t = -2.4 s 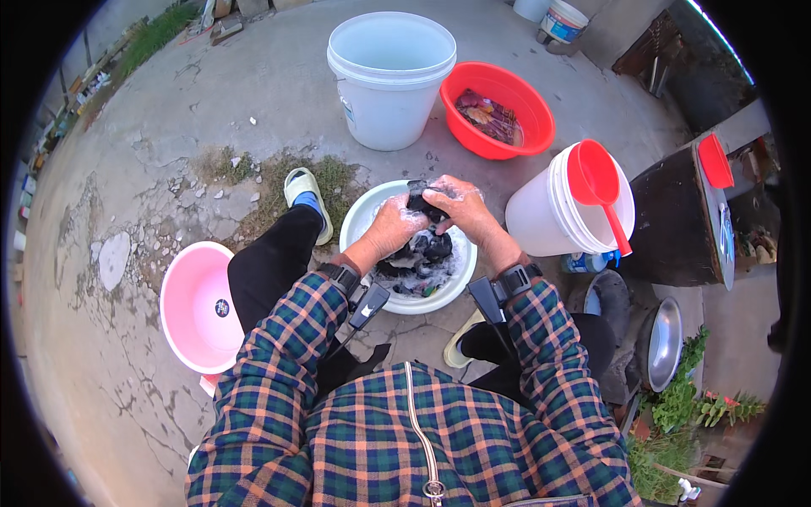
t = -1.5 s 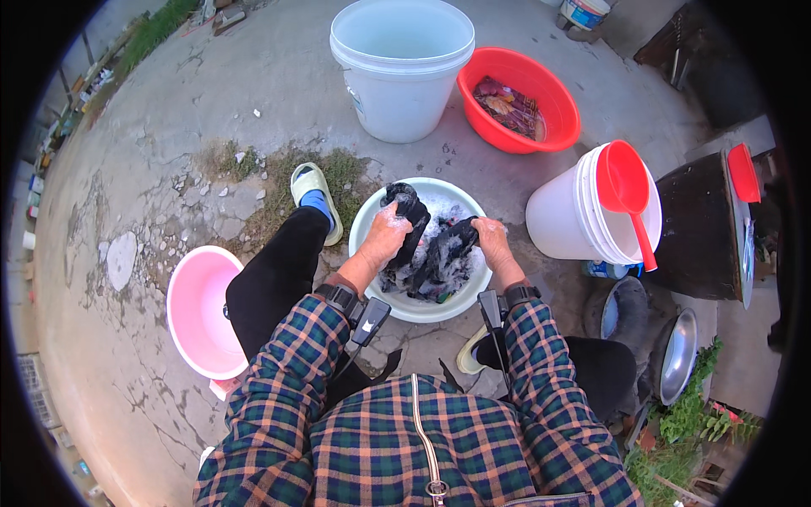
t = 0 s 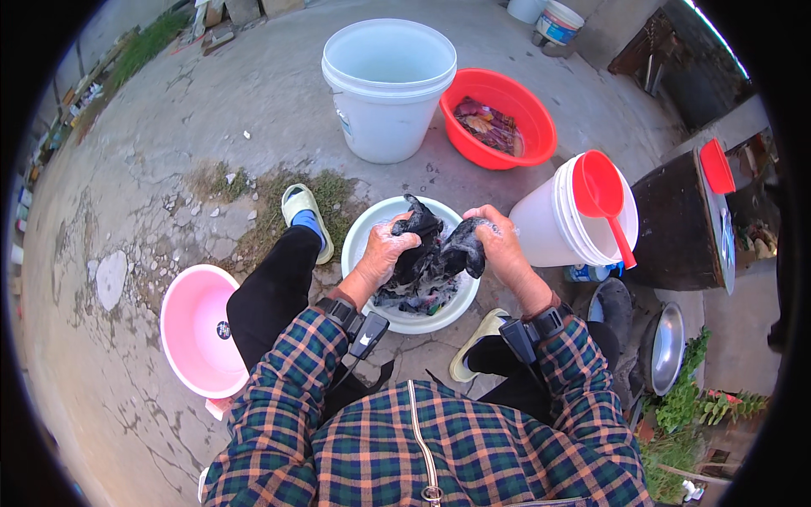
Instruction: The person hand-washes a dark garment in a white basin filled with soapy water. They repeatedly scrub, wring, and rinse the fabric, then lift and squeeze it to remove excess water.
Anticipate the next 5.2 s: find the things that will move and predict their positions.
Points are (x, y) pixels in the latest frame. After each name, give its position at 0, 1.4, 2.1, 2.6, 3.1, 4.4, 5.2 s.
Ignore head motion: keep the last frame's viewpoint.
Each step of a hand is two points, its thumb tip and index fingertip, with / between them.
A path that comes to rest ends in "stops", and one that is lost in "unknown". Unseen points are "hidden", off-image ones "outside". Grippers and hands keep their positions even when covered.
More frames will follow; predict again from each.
dark wet garment: (428, 253) (435, 256) (463, 214) (453, 260) (440, 241) (412, 265) (407, 266)
left hand: (417, 241)/(424, 218) (422, 213)/(417, 224) (415, 224)/(456, 239) (401, 226)/(403, 223) (404, 246)/(447, 261) (397, 238)/(418, 243) (402, 248)/(412, 255)
right hand: (475, 232)/(466, 220) (475, 226)/(456, 205) (519, 189)/(522, 166) (486, 220)/(485, 211) (494, 222)/(493, 208) (429, 273)/(419, 251) (416, 249)/(424, 251)

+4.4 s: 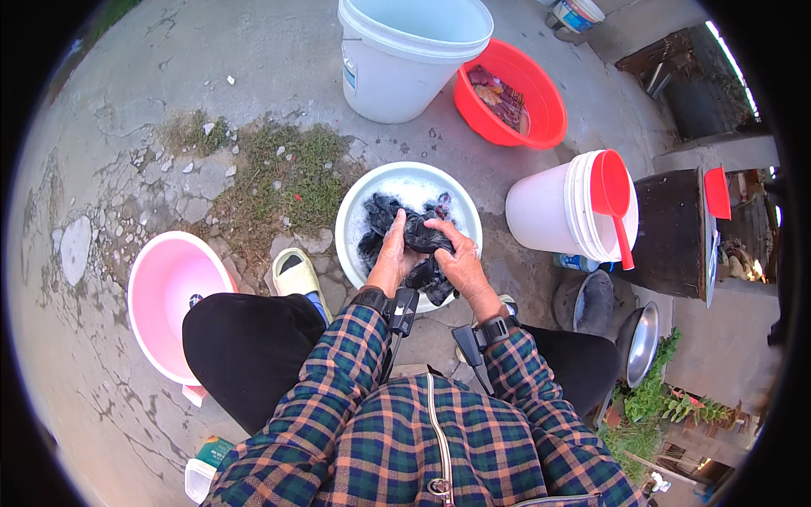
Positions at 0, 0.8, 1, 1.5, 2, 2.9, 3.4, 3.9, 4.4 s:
left hand: (399, 209)/(420, 215) (400, 218)/(409, 226) (399, 213)/(406, 228) (412, 215)/(420, 222) (418, 211)/(428, 227) (424, 225)/(428, 222) (428, 223)/(429, 219) (401, 210)/(421, 216) (419, 220)/(422, 219)
right hand: (438, 252)/(429, 228) (420, 223)/(428, 225) (414, 239)/(422, 240) (434, 223)/(439, 229) (433, 247)/(431, 221) (429, 215)/(441, 217) (452, 234)/(456, 217) (432, 266)/(426, 242) (417, 244)/(426, 229)

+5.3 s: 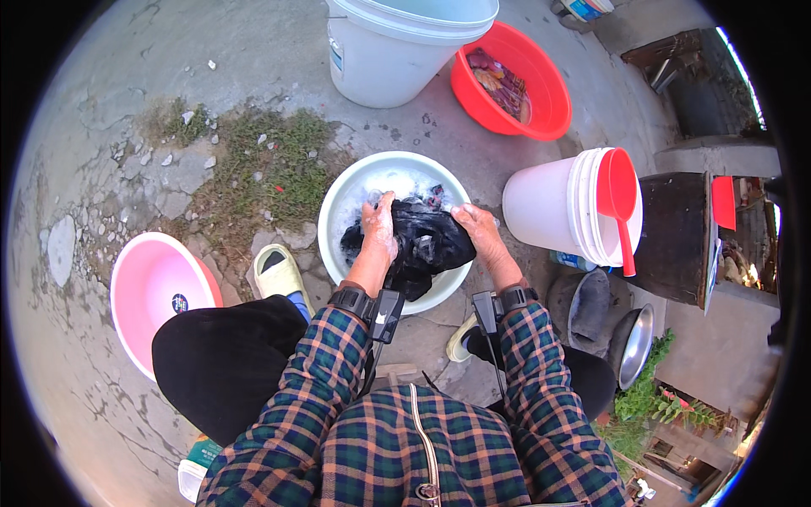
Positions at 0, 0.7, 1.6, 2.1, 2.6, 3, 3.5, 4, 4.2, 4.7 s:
dark wet garment: (421, 243) (435, 231) (457, 235) (416, 239) (401, 234) (401, 233) (408, 230) (399, 238) stops
left hand: (390, 194)/(380, 198) (388, 216)/(385, 216) (369, 169)/(371, 179) (415, 207)/(432, 231) (409, 208)/(417, 216) (412, 212)/(419, 218) (409, 201)/(433, 204) (420, 218)/(431, 216) (416, 213)/(430, 209) (412, 211)/(430, 207)
right hand: (453, 211)/(452, 220) (546, 184)/(547, 183) (588, 164)/(583, 160) (452, 231)/(453, 227) (418, 226)/(423, 236) (423, 219)/(429, 225) (424, 244)/(443, 207) (420, 227)/(429, 219) (424, 221)/(437, 219) (411, 224)/(423, 220)

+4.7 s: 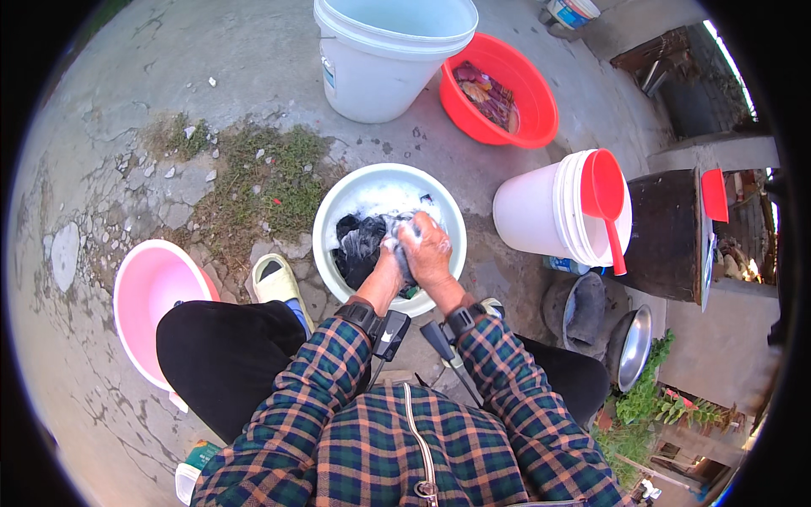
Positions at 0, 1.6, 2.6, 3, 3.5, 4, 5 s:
left hand: (402, 219)/(419, 215) (392, 213)/(401, 214) (449, 284)/(446, 255) (417, 251)/(409, 252) (407, 234)/(412, 231) (385, 219)/(392, 213) (401, 224)/(409, 221)
right hand: (400, 231)/(411, 227) (396, 230)/(408, 219) (436, 234)/(444, 220) (428, 255)/(426, 237) (416, 230)/(424, 223) (435, 238)/(440, 232) (409, 226)/(416, 224)

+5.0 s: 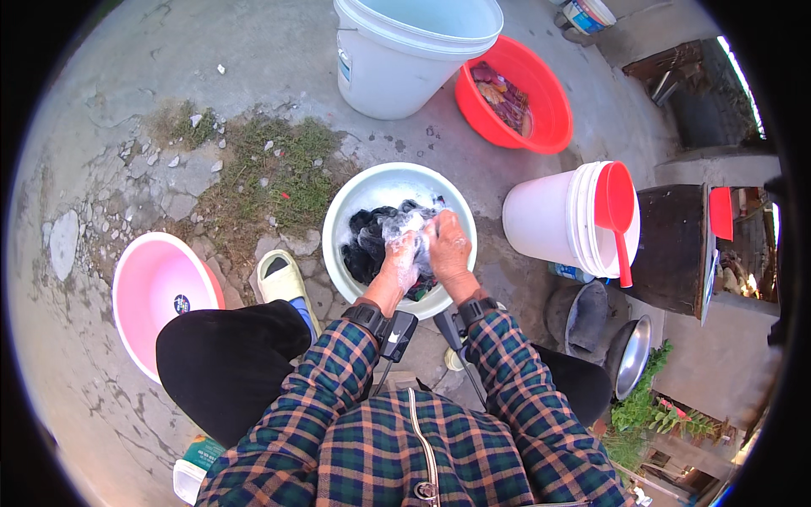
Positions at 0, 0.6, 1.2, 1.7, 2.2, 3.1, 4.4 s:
dark wet garment: (403, 241) (403, 242) (404, 235) (395, 235) (396, 238) (397, 231) (461, 244)
left hand: (413, 226)/(421, 223) (409, 220)/(421, 221) (394, 199)/(417, 198) (405, 208)/(404, 210) (410, 209)/(424, 218) (365, 246)/(364, 258) (415, 207)/(439, 214)
right hand: (423, 229)/(430, 227) (422, 222)/(428, 220) (417, 252)/(437, 210) (405, 248)/(410, 237) (425, 213)/(431, 212) (394, 282)/(400, 267) (552, 261)/(541, 227)

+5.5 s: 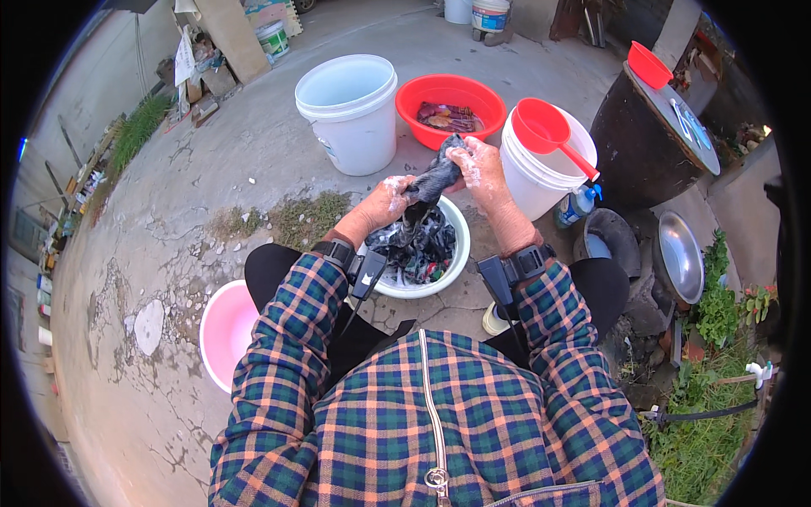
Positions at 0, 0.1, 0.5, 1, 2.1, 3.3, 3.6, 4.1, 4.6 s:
dark wet garment: (424, 209) (424, 203) (424, 212) (425, 213) (399, 225) (395, 220) (395, 220) (395, 222) (398, 227)
left hand: (413, 200)/(422, 188) (408, 193)/(421, 182) (424, 177)/(431, 163) (400, 205)/(410, 231) (403, 222)/(418, 223) (400, 211)/(410, 213) (392, 212)/(405, 217) (399, 212)/(408, 217) (404, 206)/(426, 216)
right hand: (450, 149)/(448, 151) (451, 150)/(458, 145) (427, 200)/(433, 152) (437, 184)/(434, 181) (407, 217)/(423, 205) (393, 227)/(402, 217) (396, 222)/(403, 214) (402, 216)/(414, 225) (419, 228)/(420, 216)

